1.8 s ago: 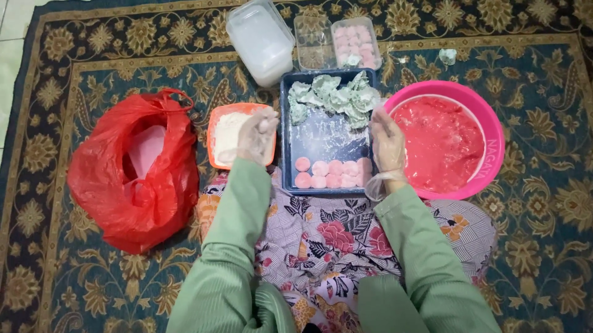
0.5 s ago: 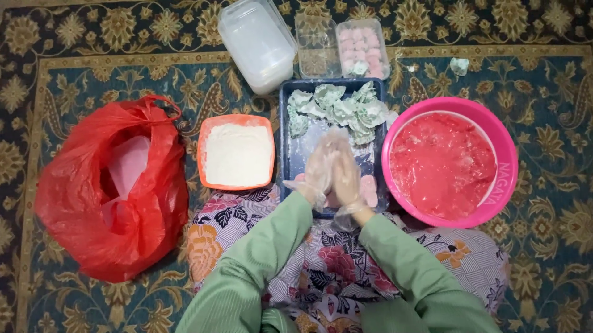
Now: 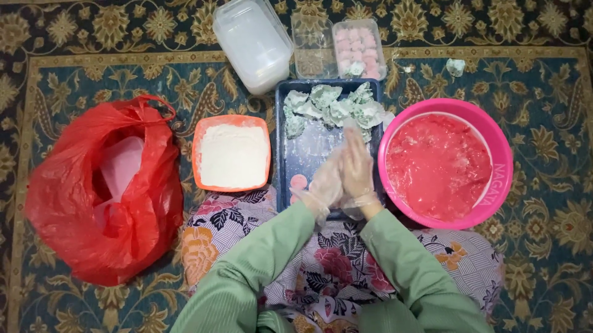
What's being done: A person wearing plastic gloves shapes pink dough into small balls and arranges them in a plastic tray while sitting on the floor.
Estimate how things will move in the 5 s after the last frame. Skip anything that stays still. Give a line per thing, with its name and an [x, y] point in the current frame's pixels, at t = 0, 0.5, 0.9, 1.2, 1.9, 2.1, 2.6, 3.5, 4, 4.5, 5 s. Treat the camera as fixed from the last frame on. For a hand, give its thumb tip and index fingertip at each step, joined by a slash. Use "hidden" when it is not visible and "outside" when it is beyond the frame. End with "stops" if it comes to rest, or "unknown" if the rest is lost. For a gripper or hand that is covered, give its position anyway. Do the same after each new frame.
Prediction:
left hand: [329, 153]/[338, 127] [327, 158]/[337, 130] [316, 147]/[330, 133] [333, 155]/[340, 129] [345, 153]/[351, 161] [342, 150]/[346, 156] [298, 173]/[295, 173] [297, 178]/[294, 179] [303, 182]/[298, 186] [310, 190]/[304, 195] [305, 199]/[300, 207]
right hand: [346, 148]/[343, 130] [334, 161]/[332, 139] [322, 170]/[322, 149] [339, 156]/[337, 137] [325, 163]/[319, 142] [350, 148]/[344, 136] [415, 164]/[405, 146] [403, 169]/[394, 154] [402, 168]/[390, 153] [398, 167]/[389, 154] [406, 170]/[396, 153]

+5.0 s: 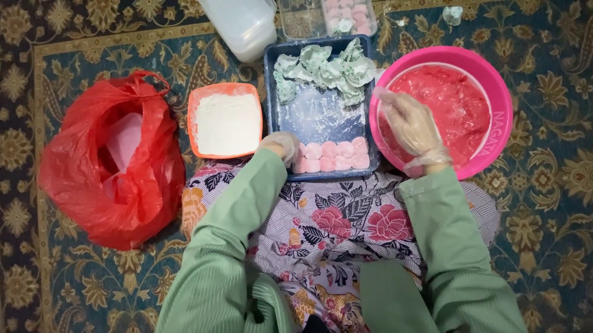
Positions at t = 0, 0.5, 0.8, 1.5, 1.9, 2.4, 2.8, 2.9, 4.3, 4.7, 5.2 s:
piece of bright pink dough: hidden hidden hidden hidden hidden hidden hidden hidden [390, 103] [384, 93] [358, 88]
left hand: [296, 158]/[291, 164] [286, 148]/[287, 153] [294, 167]/[291, 157] [295, 153]/[293, 158] [344, 144]/[341, 139] [396, 167]/[401, 158] [397, 170]/[403, 160] [399, 170]/[405, 157] [394, 92]/[389, 86] [388, 83]/[386, 80] [361, 86]/[364, 78]
right hand: [385, 110]/[375, 95] [459, 76]/[455, 66] [446, 97]/[450, 89] [425, 104]/[433, 91] [430, 108]/[431, 98] [400, 139]/[392, 121] [404, 128]/[399, 124] [404, 139]/[402, 127] [384, 116]/[375, 119] [385, 111]/[380, 112] [392, 100]/[388, 87]

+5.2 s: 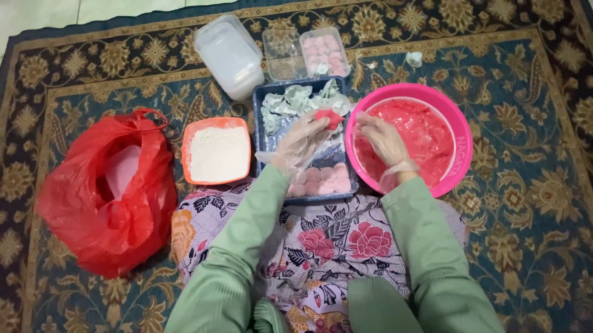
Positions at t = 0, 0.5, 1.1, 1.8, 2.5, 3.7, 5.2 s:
piece of bright pink dough: [328, 118] [308, 151] [300, 135] [300, 129] [304, 125] [309, 124] [297, 119]
left hand: [330, 117]/[333, 111] [307, 149]/[312, 139] [305, 128]/[309, 131] [293, 118]/[298, 123] [307, 121]/[314, 119] [293, 119]/[299, 118] [280, 111]/[285, 113]
right hand: [361, 129]/[357, 118] [300, 162]/[306, 133] [302, 140]/[306, 133] [308, 133]/[310, 132] [304, 133]/[301, 125] [325, 116]/[332, 112] [312, 120]/[317, 115]

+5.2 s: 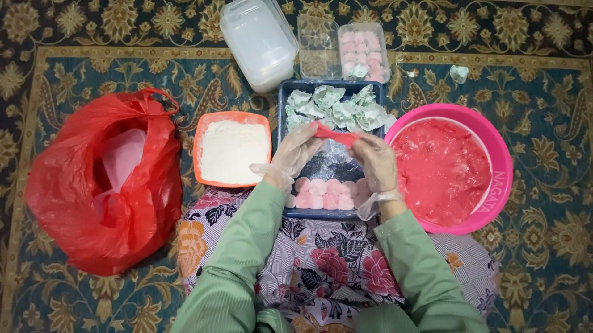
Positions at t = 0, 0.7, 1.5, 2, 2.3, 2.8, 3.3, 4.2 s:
piece of bright pink dough: [336, 135] [341, 144] [340, 142] [344, 144] [336, 143] [337, 146] [329, 137] [343, 146]
left hand: [318, 124]/[322, 126] [347, 136]/[348, 136] [330, 131]/[331, 129] [342, 141]/[348, 141] [329, 133]/[336, 133] [342, 136]/[338, 141] [314, 124]/[317, 121] [345, 150]/[348, 140]
right hand: [354, 141]/[358, 134] [333, 153]/[343, 127] [354, 147]/[358, 139] [346, 145]/[351, 132] [328, 156]/[346, 129] [333, 152]/[340, 146] [343, 147]/[349, 144] [339, 149]/[346, 135]

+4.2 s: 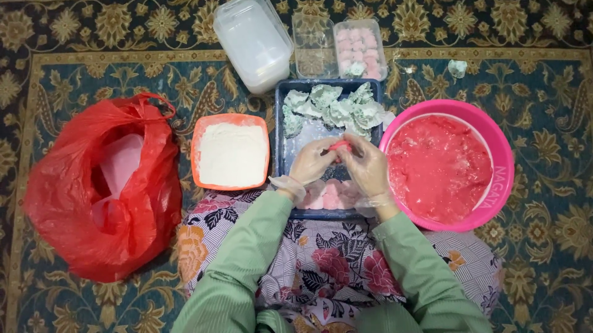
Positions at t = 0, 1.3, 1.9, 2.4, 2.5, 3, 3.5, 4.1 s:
piece of bright pink dough: [340, 146] [337, 138] [333, 143] [336, 128] [342, 131] [340, 146] [335, 141] [345, 145]
left hand: [342, 150]/[345, 140] [323, 142]/[335, 134] [328, 132]/[331, 135] [316, 120]/[320, 117] [324, 126]/[333, 122] [345, 143]/[346, 138] [321, 124]/[321, 128] [341, 142]/[351, 139]
right hand: [336, 150]/[343, 135] [335, 146]/[350, 125] [336, 153]/[341, 146] [361, 134]/[363, 123] [357, 139]/[363, 123] [333, 149]/[339, 137] [342, 149]/[353, 140] [347, 145]/[347, 138]

